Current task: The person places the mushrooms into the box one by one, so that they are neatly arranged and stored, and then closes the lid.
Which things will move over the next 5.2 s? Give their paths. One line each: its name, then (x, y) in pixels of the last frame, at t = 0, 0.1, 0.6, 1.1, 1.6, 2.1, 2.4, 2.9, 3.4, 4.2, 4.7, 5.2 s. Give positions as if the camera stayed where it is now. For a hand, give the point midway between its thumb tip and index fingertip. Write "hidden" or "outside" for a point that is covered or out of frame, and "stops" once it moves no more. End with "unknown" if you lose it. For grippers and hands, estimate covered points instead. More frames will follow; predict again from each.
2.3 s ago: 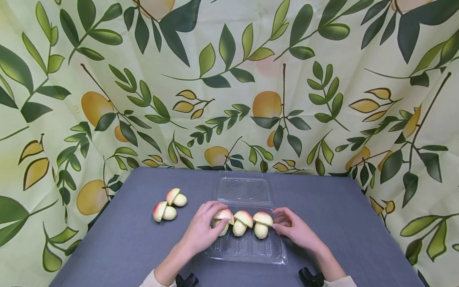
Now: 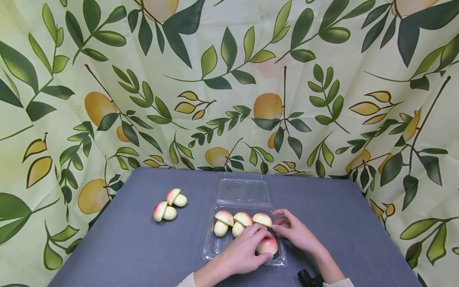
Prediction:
left hand: (275, 250) (275, 249) (268, 242) (254, 236) (234, 224) (211, 211) (197, 205) (176, 201) (165, 201) (163, 206) (164, 208) (170, 209)

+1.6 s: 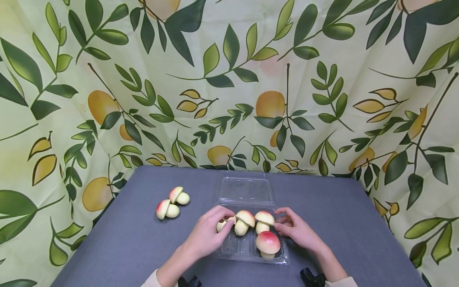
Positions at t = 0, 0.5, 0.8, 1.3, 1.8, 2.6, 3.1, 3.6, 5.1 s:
red-capped toy mushroom: (167, 210) (167, 210) (167, 210) (167, 210) (167, 210) (168, 209) (168, 212) (173, 213) (207, 212)
left hand: (237, 222) (214, 209) (199, 204) (178, 199) (167, 200) (166, 205) (167, 206) (173, 207) (210, 207)

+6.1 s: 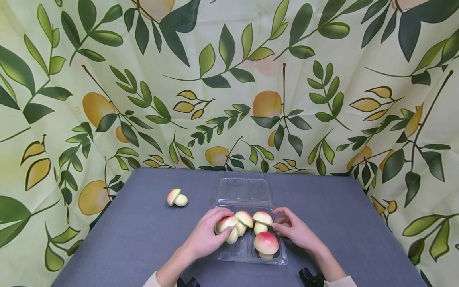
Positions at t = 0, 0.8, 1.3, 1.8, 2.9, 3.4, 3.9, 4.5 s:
red-capped toy mushroom: (228, 228) (242, 241) stops
left hand: (235, 225) (249, 240) (252, 243) (251, 241) (227, 226) (211, 216) (196, 202) (184, 194)

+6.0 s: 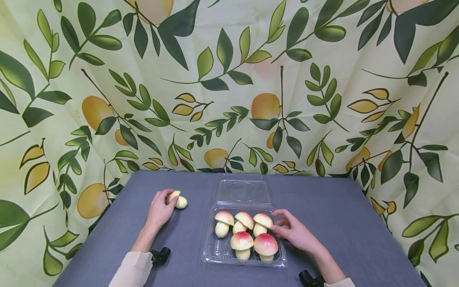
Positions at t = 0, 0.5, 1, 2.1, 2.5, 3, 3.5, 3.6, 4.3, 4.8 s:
red-capped toy mushroom: (177, 200) (179, 202) (184, 204) (194, 206) (201, 205) (210, 209) (217, 216) (218, 219) (223, 232) (223, 243)
left hand: (176, 196) (178, 197) (185, 200) (197, 202) (203, 201) (213, 206) (221, 214) (223, 217) (228, 229) (229, 240)

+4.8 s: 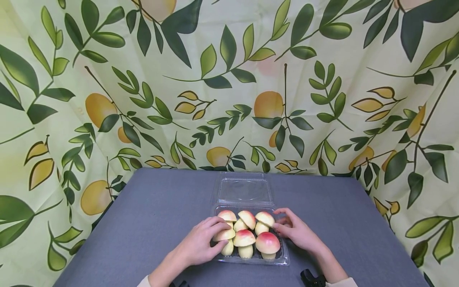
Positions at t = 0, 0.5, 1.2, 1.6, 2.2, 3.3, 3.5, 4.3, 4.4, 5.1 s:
clear plastic box with hinged lid: (247, 226) (247, 226) (247, 226) (247, 226) (247, 226) (246, 225) (245, 223) (246, 215) stops
left hand: (231, 238) (231, 244) (222, 223) (217, 208) (215, 195) (218, 194) (218, 191) (218, 178) (217, 177) (213, 180)
right hand: (276, 221) (276, 222) (280, 216) (284, 206) (282, 194) (277, 197) (277, 194) (282, 181) (283, 179) (288, 182)

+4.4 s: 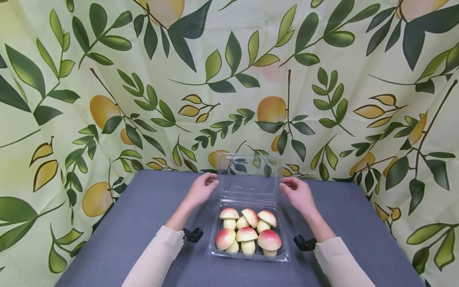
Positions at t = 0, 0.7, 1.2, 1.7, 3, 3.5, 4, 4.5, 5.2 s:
red-capped toy mushroom: (269, 242) (269, 242) (269, 242) (269, 242) (269, 242) (269, 236) stops
clear plastic box with hinged lid: (248, 218) (249, 222) (249, 224) (249, 228) (249, 228) (249, 225) (249, 226) (249, 226) (249, 221)
left hand: (220, 180) (215, 183) (213, 192) (215, 202) (218, 214) (219, 211) (217, 223) (219, 230) (221, 227)
right hand: (285, 183) (291, 186) (291, 196) (290, 207) (284, 219) (284, 215) (284, 215) (286, 225) (285, 234)

